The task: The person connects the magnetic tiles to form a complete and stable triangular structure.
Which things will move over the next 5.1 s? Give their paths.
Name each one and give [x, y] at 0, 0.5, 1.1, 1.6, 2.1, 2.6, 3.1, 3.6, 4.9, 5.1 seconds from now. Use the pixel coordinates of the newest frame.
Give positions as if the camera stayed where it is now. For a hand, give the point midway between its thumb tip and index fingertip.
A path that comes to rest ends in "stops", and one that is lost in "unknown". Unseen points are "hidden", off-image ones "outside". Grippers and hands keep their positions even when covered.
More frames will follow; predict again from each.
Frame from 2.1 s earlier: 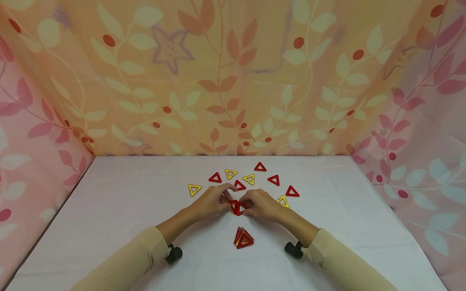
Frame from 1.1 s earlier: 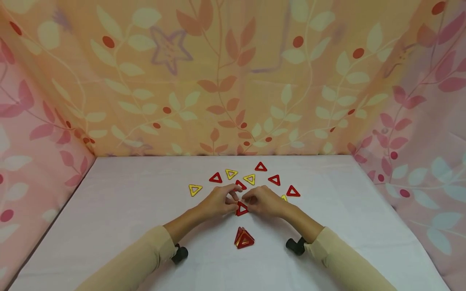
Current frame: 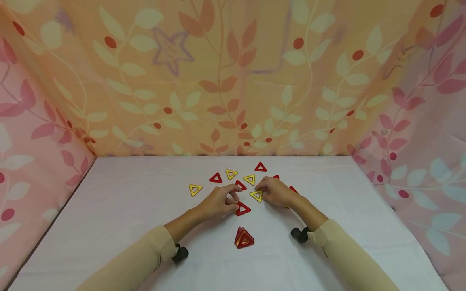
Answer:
yellow triangular magnetic tile: [257, 196] [253, 198] [249, 201] [247, 202] [247, 202] [247, 202] [247, 201] [247, 202] [242, 204] [242, 204]
right hand: [258, 194] [254, 197] [250, 200] [246, 202] [245, 203] [245, 203] [245, 202] [246, 199] [241, 208] [240, 208]

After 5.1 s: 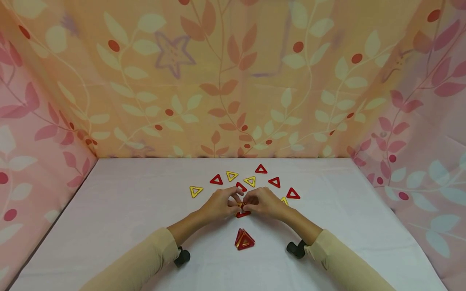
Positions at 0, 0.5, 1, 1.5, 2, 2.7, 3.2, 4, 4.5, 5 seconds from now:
yellow triangular magnetic tile: [284, 201] [284, 201] [284, 201] [283, 202] [282, 203] [279, 204] [271, 206] [261, 210] [257, 211] [252, 213]
right hand: [241, 209] [242, 208] [242, 207] [258, 201] [285, 204] [281, 206] [272, 207] [259, 211] [254, 213] [250, 212]

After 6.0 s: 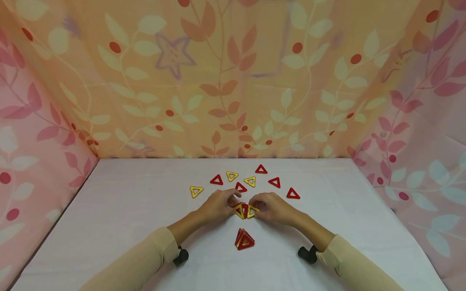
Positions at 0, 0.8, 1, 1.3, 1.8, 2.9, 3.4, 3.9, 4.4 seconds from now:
yellow triangular magnetic tile: [252, 211] [250, 210] [248, 210] [247, 210] [247, 210] [246, 217] stops
left hand: [238, 206] [239, 206] [239, 206] [238, 206] [238, 206] [240, 215] [235, 208] [236, 185] [237, 184]
right hand: [250, 212] [246, 209] [245, 209] [243, 208] [244, 209] [243, 217] [247, 200] [249, 180] [253, 177]

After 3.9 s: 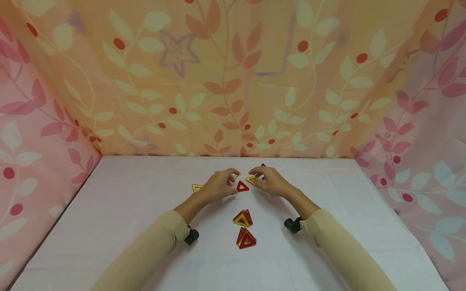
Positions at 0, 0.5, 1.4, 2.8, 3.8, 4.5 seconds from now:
left hand: [238, 184] [240, 183] [239, 183] [239, 180] [246, 177] [247, 178]
right hand: [251, 179] [255, 176] [253, 183] [249, 186] [250, 186] [261, 179]

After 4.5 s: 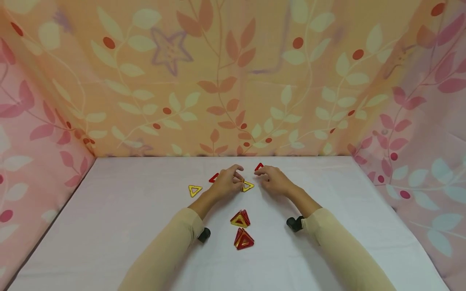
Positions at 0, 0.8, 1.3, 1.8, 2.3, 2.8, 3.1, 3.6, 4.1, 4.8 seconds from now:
red triangular magnetic tile: [275, 180] [274, 181] [268, 180] [261, 181] [255, 181] [252, 182] [250, 182] stops
right hand: [258, 179] [277, 179] [269, 181] [262, 180] [257, 180] [255, 180] [254, 179] [253, 180] [251, 178] [248, 183]

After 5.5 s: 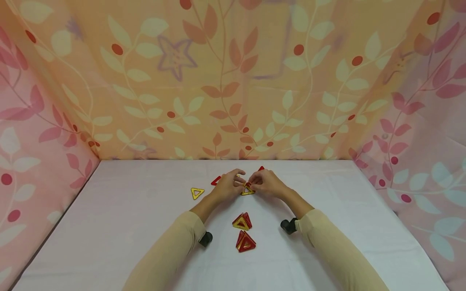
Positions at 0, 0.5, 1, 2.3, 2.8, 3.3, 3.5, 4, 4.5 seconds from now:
red triangular magnetic tile: [216, 181] [216, 181] [216, 181] [216, 181] [219, 182] [218, 183] [220, 185] [222, 188] [228, 192]
left hand: [244, 182] [244, 182] [244, 182] [224, 170] [215, 176] [217, 180] [218, 181] [222, 185] [228, 187]

